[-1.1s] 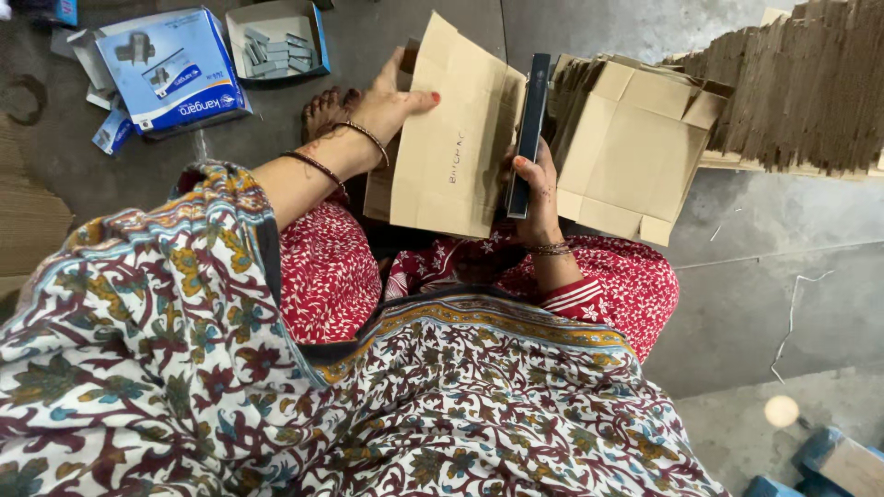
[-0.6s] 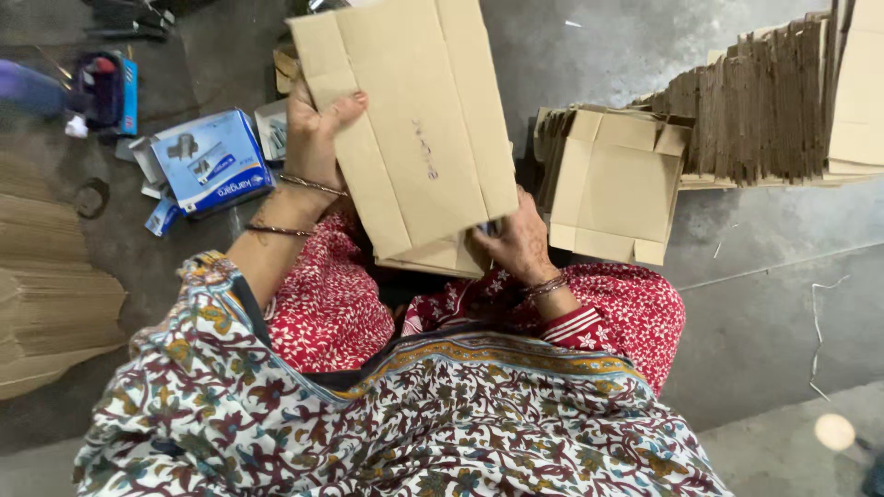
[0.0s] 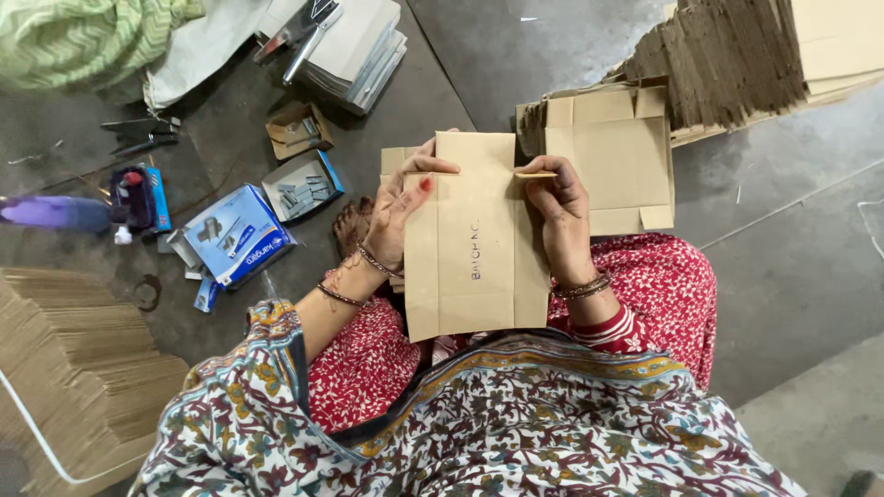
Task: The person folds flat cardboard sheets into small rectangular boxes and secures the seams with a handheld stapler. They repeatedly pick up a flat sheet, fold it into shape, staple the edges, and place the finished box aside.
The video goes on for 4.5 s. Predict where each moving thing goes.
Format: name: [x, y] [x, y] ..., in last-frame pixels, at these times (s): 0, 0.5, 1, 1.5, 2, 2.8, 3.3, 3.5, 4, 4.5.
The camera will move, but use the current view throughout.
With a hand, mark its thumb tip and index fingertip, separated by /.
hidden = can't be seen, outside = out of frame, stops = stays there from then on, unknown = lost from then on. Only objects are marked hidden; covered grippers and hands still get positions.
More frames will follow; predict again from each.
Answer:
brown cardboard box blank with batch stamp: [477, 235] [469, 251] [461, 247] [424, 214] [461, 237] [477, 256] [482, 261] [477, 258] [482, 260] [454, 161]
black and steel handheld stapler: hidden hidden [510, 233] [490, 214] [545, 282] [543, 285] [539, 282] [536, 287] [526, 315] [486, 239]
left hand: [431, 179]/[450, 170] [450, 192]/[473, 168] [429, 188]/[475, 172] [403, 235]/[431, 171] [466, 290]/[484, 217] [484, 307]/[507, 236] [492, 312]/[513, 243] [493, 301]/[509, 238] [497, 307]/[517, 245] [438, 237]/[367, 104]
right hand: [529, 184]/[529, 166] [474, 196]/[494, 185] [507, 184]/[514, 159] [492, 248]/[499, 202] [564, 353]/[509, 314] [556, 354]/[535, 297] [520, 336]/[515, 318] [521, 348]/[507, 322] [512, 373]/[504, 353] [510, 236]/[505, 207]

